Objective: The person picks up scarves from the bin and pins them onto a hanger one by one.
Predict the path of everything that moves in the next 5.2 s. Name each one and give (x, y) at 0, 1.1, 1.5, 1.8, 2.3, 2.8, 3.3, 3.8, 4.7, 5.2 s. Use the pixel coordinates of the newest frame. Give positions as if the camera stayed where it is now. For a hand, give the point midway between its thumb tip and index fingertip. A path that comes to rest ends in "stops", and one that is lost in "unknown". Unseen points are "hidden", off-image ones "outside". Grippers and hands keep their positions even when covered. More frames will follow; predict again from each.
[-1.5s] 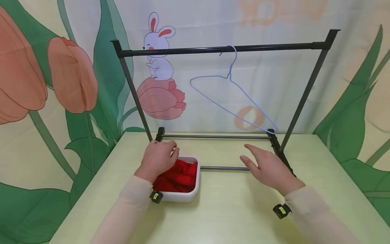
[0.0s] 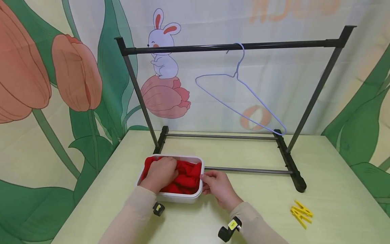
red fringed scarf: (180, 176) (176, 156) (177, 155) (178, 156) (179, 157) (179, 157) (180, 156) (181, 155) (207, 148) (220, 160)
light blue wire hanger: (238, 94) (238, 94) (238, 94) (238, 94) (238, 96) (246, 86) (248, 99) (233, 125) (222, 129) (224, 130)
left hand: (177, 168) (164, 131) (164, 130) (167, 130) (168, 132) (169, 133) (169, 132) (170, 130) (203, 125) (225, 137)
right hand: (200, 172) (200, 172) (232, 155) (262, 131) (266, 123) (277, 117) (280, 133) (267, 154) (254, 162) (256, 163)

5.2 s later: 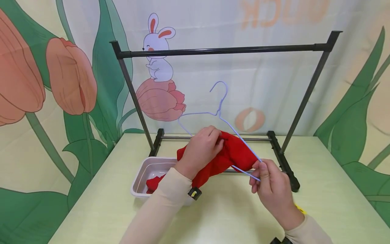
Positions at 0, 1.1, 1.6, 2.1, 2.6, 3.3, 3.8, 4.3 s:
red fringed scarf: (215, 161) (204, 160) (201, 154) (202, 168) (196, 167) (193, 161) (196, 163) (201, 174)
left hand: (219, 138) (193, 146) (202, 121) (206, 136) (179, 138) (181, 126) (187, 126) (219, 161)

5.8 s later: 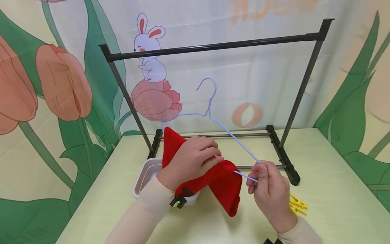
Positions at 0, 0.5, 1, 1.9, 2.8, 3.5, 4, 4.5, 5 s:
red fringed scarf: (207, 176) (205, 175) (202, 173) (206, 167) (200, 165) (207, 183) (208, 186) (210, 185) (211, 182)
light blue wire hanger: (210, 131) (204, 131) (200, 129) (203, 127) (203, 123) (200, 125) (201, 125) (206, 124) (206, 125)
left hand: (220, 156) (223, 164) (219, 148) (207, 178) (198, 147) (218, 157) (225, 155) (222, 156) (218, 152)
right hand: (249, 163) (243, 162) (239, 161) (245, 155) (244, 153) (245, 154) (247, 154) (252, 152) (254, 152)

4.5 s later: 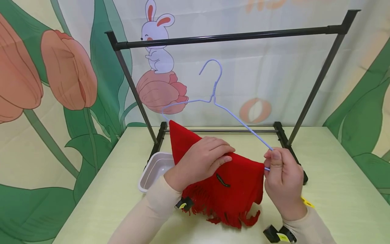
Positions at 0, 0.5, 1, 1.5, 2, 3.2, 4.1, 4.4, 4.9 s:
red fringed scarf: (216, 182) (218, 179) (218, 175) (217, 172) (222, 174) (240, 181) (238, 178) stops
light blue wire hanger: (215, 120) (215, 120) (219, 119) (222, 117) (229, 117) (239, 135) (236, 130) stops
yellow clothespin: (301, 208) (301, 208) (301, 208) (301, 208) (301, 208) (301, 208) (301, 208) (299, 205) (278, 183)
left hand: (230, 153) (225, 148) (176, 129) (177, 125) (173, 124) (188, 141) stops
right hand: (262, 151) (264, 151) (269, 148) (274, 148) (281, 145) (294, 148) (299, 214) (298, 206) (282, 182)

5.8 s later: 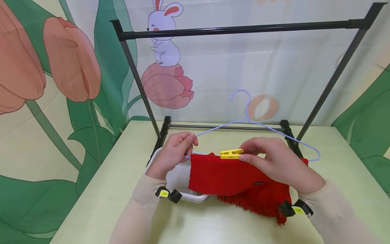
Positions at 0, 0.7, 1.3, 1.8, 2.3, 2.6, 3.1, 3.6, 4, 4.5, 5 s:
yellow clothespin: (232, 155) (200, 156) (198, 159) (196, 157) (196, 156) stops
yellow clothespin: (310, 202) (310, 202) (310, 202) (310, 202) (310, 202) (310, 202) (310, 202) (311, 194) (319, 183) (325, 156) (313, 151)
right hand: (236, 153) (204, 149) (197, 152) (198, 152) (253, 150) (289, 161) (296, 190) (295, 190) (301, 173) (312, 148) (302, 142)

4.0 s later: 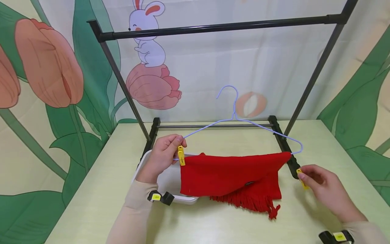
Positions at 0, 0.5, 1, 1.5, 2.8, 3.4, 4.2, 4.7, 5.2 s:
red fringed scarf: (234, 180) (235, 180) (235, 180) (234, 179) (236, 181) (237, 180) (243, 167) (248, 160) (244, 128)
light blue wire hanger: (237, 131) (237, 132) (237, 131) (237, 130) (242, 132) (245, 131) (256, 120) (260, 107) (252, 68)
yellow clothespin: (182, 156) (182, 156) (182, 156) (181, 154) (180, 154) (181, 149) (193, 126) (197, 116) (194, 80)
yellow clothespin: (302, 178) (305, 153) (294, 148) (292, 150) (300, 155) (302, 156) (317, 146) (324, 137) (314, 103)
right hand: (289, 168) (297, 143) (288, 138) (285, 141) (293, 143) (290, 143) (308, 133) (316, 122) (307, 89)

